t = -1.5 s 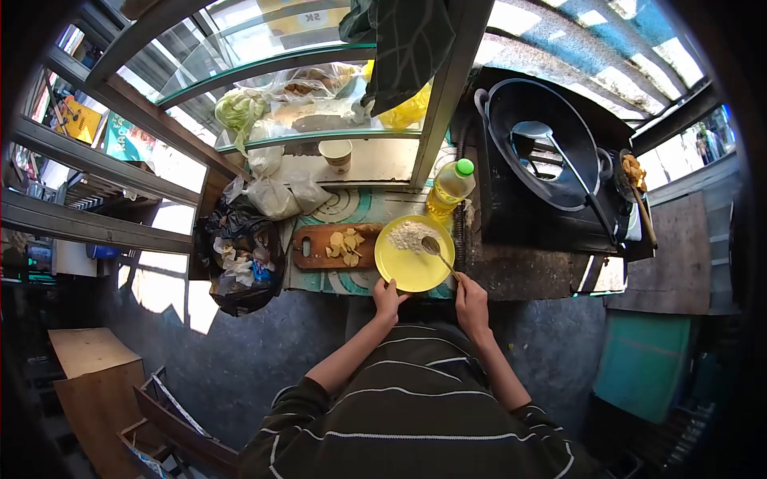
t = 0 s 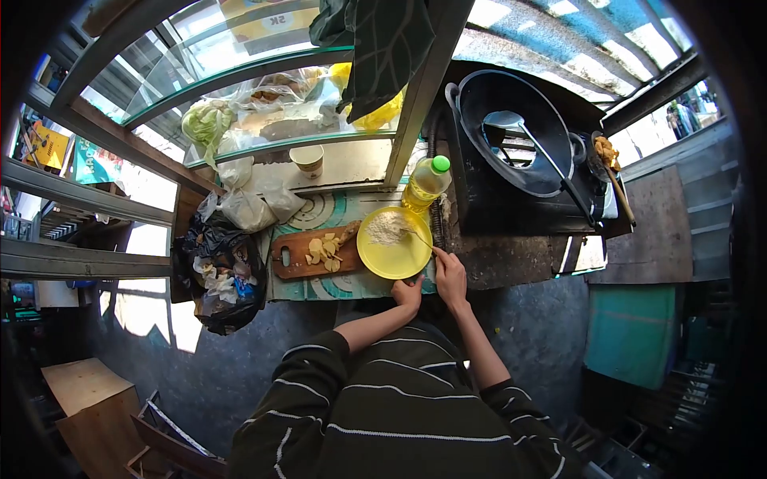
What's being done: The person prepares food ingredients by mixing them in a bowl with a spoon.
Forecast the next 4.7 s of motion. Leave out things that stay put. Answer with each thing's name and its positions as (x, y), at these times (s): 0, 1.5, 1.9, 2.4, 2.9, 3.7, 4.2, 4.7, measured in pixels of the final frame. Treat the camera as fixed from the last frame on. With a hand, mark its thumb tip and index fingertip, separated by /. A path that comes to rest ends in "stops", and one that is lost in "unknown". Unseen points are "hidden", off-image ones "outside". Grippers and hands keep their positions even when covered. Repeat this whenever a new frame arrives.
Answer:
paper cup: (308, 160) (308, 160) (308, 164) (307, 163) (317, 184) (369, 220) (373, 221) (375, 221)
left hand: (426, 276)/(411, 285) (305, 234)/(286, 222) (324, 166)/(283, 164) (325, 161)/(291, 156) (332, 195)/(308, 179) (359, 231)/(362, 204) (362, 234)/(367, 204) (362, 233)/(368, 204)
right hand: (440, 258)/(437, 248) (430, 271)/(437, 255) (432, 271)/(438, 262) (433, 271)/(434, 266) (434, 270)/(434, 265) (441, 271)/(439, 265) stops

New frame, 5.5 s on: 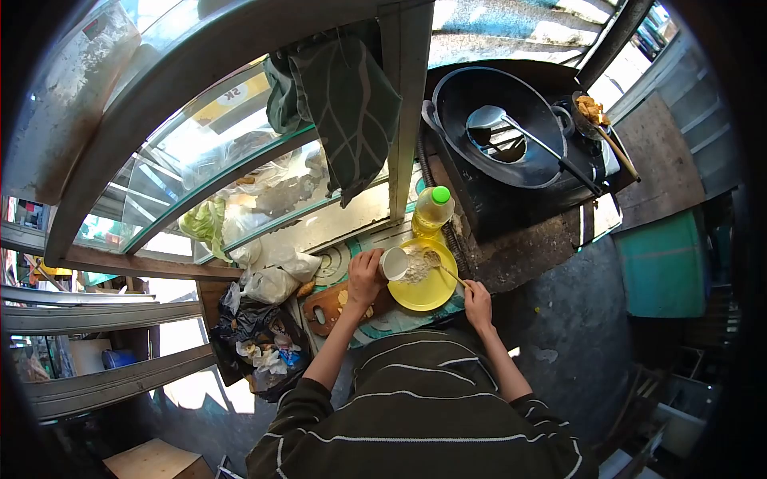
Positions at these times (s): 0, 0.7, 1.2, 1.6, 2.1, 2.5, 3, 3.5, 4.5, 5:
paper cup: (393, 265) (393, 264) (390, 262) (364, 241) (324, 219) stops
left hand: (384, 276)/(382, 251) (384, 273)/(383, 250) (384, 275)/(380, 248) (378, 253)/(352, 231) (343, 218)/(313, 211) (382, 277)/(377, 281) (406, 300)/(410, 310) (413, 306)/(420, 313) stops
right hand: (469, 288)/(466, 281) (469, 290)/(465, 284) (457, 286)/(455, 278) (453, 291)/(452, 279) (465, 293)/(465, 282) (451, 288)/(451, 279) (465, 298)/(467, 283) (454, 297)/(454, 283) (466, 291)/(467, 276) (454, 284)/(455, 269)

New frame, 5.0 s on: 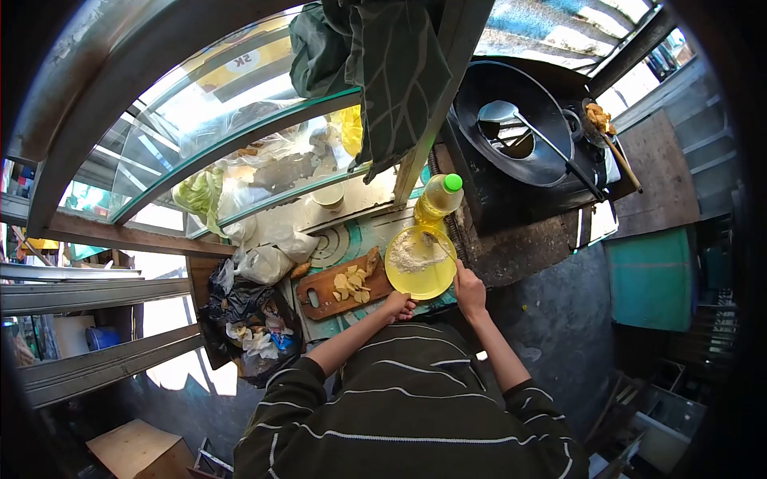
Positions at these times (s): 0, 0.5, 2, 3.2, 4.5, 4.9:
metal spoon: (443, 249) (454, 259) (429, 261) (420, 277) (444, 268) (443, 268)
paper cup: (330, 196) (330, 196) (330, 196) (330, 196) (351, 219) (376, 236)
left hand: (411, 294)/(417, 301) (412, 294)/(418, 301) (409, 293)/(416, 300) (410, 292)/(415, 301) (358, 231)/(341, 204) (372, 247)/(369, 219)
right hand: (455, 275)/(456, 260) (467, 289)/(469, 276) (448, 282)/(446, 273) (443, 297)/(441, 283) (464, 289)/(462, 280) (464, 289)/(461, 280)

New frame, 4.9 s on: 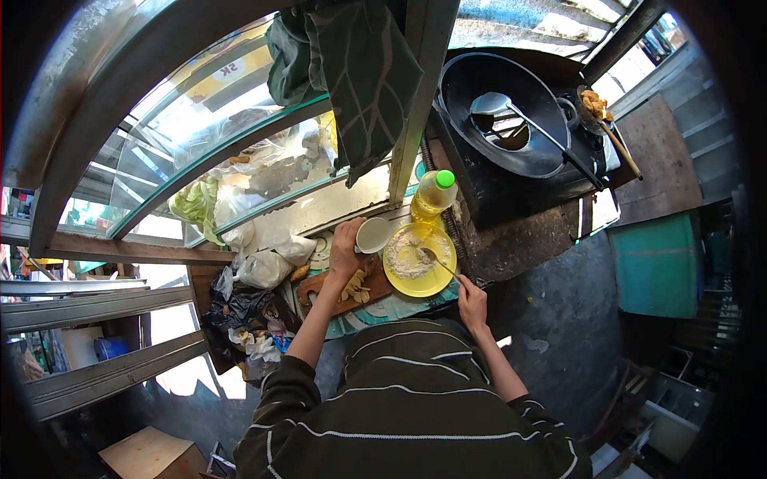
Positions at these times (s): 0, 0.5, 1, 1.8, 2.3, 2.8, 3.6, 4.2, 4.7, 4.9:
metal spoon: (441, 265) (441, 264) (442, 264) (442, 264) (439, 257) (426, 260) (430, 263) (431, 257) (426, 257) (431, 248)
paper cup: (372, 236) (387, 245) (390, 247) (390, 247) (389, 247) (388, 244) (391, 247) stops
left hand: (368, 247)/(364, 219) (373, 250)/(381, 227) (377, 253)/(386, 230) unknown
right hand: (463, 285)/(460, 276) (463, 286)/(460, 277) (463, 286)/(461, 277) (462, 286)/(460, 277) (455, 279)/(454, 268) (446, 283)/(443, 269) (453, 281)/(450, 268) (453, 276)/(449, 263) stops

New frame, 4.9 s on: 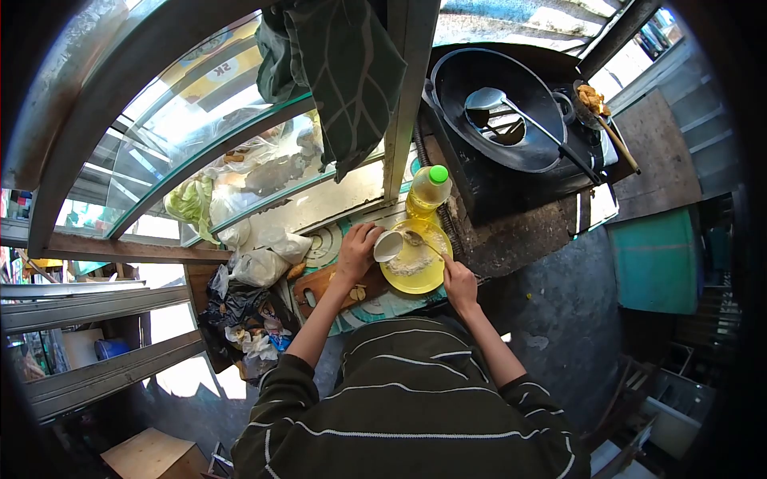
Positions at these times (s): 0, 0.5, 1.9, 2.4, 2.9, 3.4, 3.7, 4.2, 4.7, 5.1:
metal spoon: (427, 244) (425, 252) (429, 242) (421, 243) (443, 268) (430, 249) (438, 241) (416, 246) (418, 245) (419, 254)
paper cup: (387, 247) (388, 246) (317, 190) stops
left hand: (374, 246)/(381, 228) (374, 244)/(381, 228) (334, 192)/(309, 185) (369, 261)/(362, 268) (406, 284)/(412, 294) (409, 289)/(417, 297) (408, 289)/(416, 298) stops
right hand: (446, 268)/(443, 256) (447, 268)/(444, 257) (448, 259)/(448, 254) (436, 261)/(433, 254) (463, 283)/(461, 278) (449, 272)/(445, 262) (453, 263)/(450, 252) (437, 262)/(430, 251) stops

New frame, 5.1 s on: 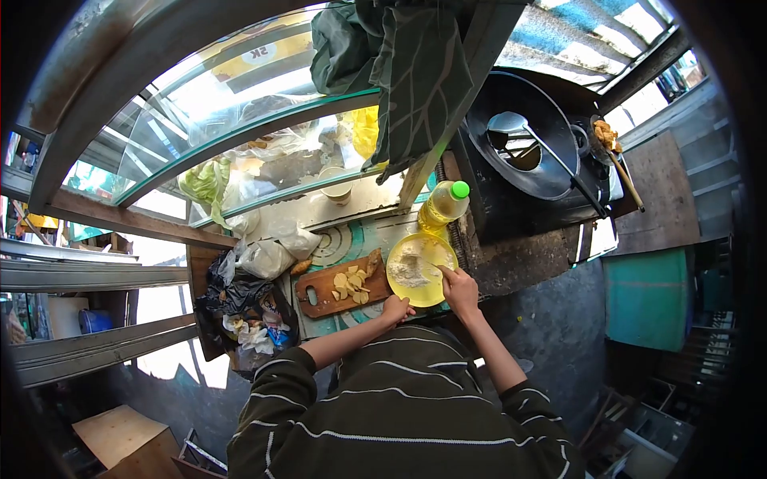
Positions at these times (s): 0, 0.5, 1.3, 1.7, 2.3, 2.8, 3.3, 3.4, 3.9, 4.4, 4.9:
metal spoon: (428, 265) (430, 259) (424, 269) (429, 275) (438, 264) (435, 275) (446, 269) (437, 260) (425, 280) (447, 273) (435, 259)
right hand: (445, 276)/(440, 266) (450, 276)/(446, 269) (446, 278)/(443, 273) (447, 283)/(444, 278) (454, 277)/(451, 272) (456, 286)/(454, 280) (459, 278)/(457, 273) (451, 275)/(450, 270) (447, 286)/(444, 281) (461, 281)/(459, 276) (451, 273)/(449, 268)

